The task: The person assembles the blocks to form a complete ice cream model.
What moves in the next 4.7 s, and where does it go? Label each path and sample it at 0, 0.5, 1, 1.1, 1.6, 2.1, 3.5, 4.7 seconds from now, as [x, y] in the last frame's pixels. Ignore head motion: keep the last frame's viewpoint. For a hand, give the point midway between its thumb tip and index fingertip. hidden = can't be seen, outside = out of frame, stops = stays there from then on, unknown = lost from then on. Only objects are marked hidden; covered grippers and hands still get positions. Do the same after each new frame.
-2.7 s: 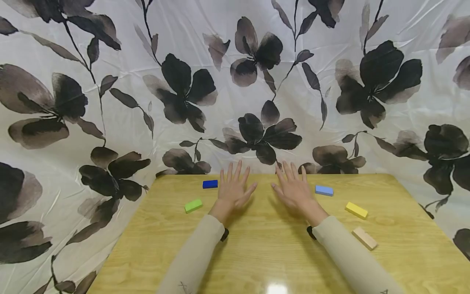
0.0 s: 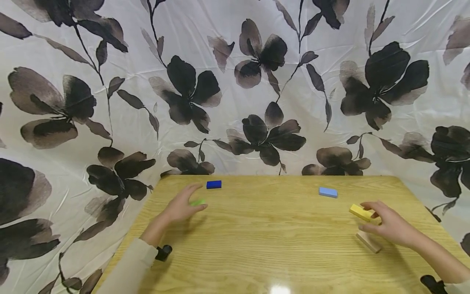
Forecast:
green block: [197, 203] [197, 203] [197, 205] [197, 205] [197, 205] [198, 206] [214, 205] [225, 206]
natural wood block: [369, 241] [369, 241] [368, 240] [369, 240] [367, 239] [366, 238] [340, 225] [317, 221]
left hand: [199, 193] [189, 199] [189, 203] [189, 204] [191, 206] [191, 207] [206, 206] [219, 207]
right hand: [350, 214] [359, 227] [359, 236] [360, 237] [361, 241] [361, 240] [332, 230] [311, 226]

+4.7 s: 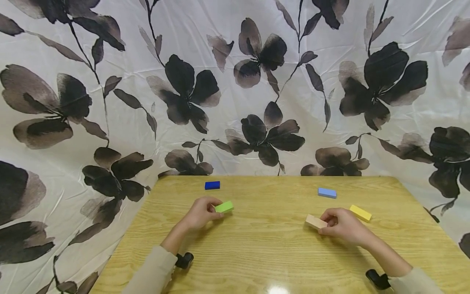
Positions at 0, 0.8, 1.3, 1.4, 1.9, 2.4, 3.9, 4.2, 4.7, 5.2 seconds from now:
green block: [224, 207] [231, 207] [236, 208] [237, 208] [244, 209] [250, 209] [265, 214] [266, 215] stops
natural wood block: [316, 222] [306, 221] [301, 221] [300, 221] [295, 222] [290, 222] [277, 226] [277, 226] [276, 228] [273, 231]
left hand: [217, 208] [224, 209] [229, 210] [230, 209] [237, 210] [242, 210] [257, 215] stops
right hand: [310, 226] [300, 224] [295, 225] [294, 225] [290, 226] [285, 226] [272, 229] [273, 229] [272, 233] [272, 237]

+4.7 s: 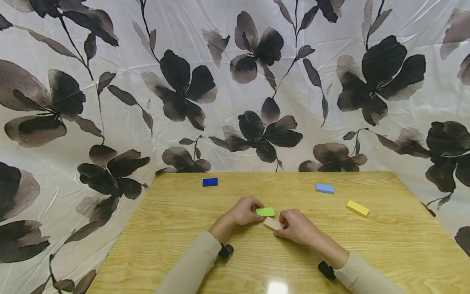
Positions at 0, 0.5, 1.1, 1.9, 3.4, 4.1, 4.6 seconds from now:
left hand: [257, 212] [257, 212] [258, 212] [258, 213] [238, 208] [213, 197] [202, 186]
right hand: [270, 229] [269, 234] [264, 235] [266, 235] [293, 227] [326, 211] [341, 203]

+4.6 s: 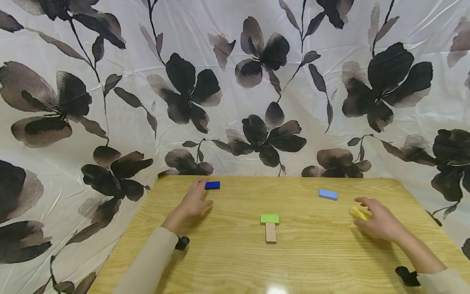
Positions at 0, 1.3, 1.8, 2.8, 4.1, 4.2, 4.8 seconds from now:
dark blue block: [212, 185] [212, 186] [213, 186] [215, 186] [224, 186] [225, 186] [228, 189]
yellow block: [361, 214] [362, 215] [362, 215] [361, 214] [337, 209] [336, 209] [325, 207]
left hand: [204, 188] [203, 183] [204, 185] [206, 189] [213, 189] [214, 189] [216, 191]
right hand: [345, 210] [355, 215] [356, 216] [355, 216] [331, 212] [329, 212] [319, 210]

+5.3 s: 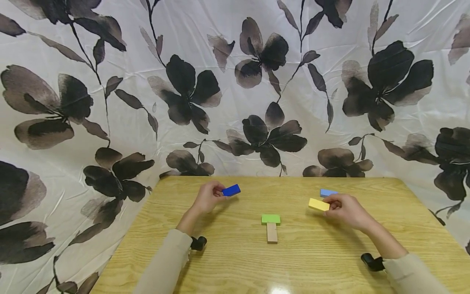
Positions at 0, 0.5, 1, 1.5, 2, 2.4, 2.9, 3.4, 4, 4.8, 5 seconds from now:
dark blue block: [231, 190] [235, 192] [239, 194] [243, 195] [248, 197] [251, 198] [254, 198] [258, 199] [262, 201] stops
yellow block: [319, 205] [311, 204] [306, 203] [300, 202] [296, 204] [292, 205] [288, 206] [285, 207] [281, 207] stops
left hand: [220, 193] [224, 194] [228, 196] [233, 197] [238, 199] [241, 200] [244, 200] [247, 201] [251, 202] [255, 203] [255, 203]
right hand: [314, 208] [306, 207] [301, 206] [295, 205] [292, 206] [288, 207] [283, 208] [280, 208] [277, 208] stops

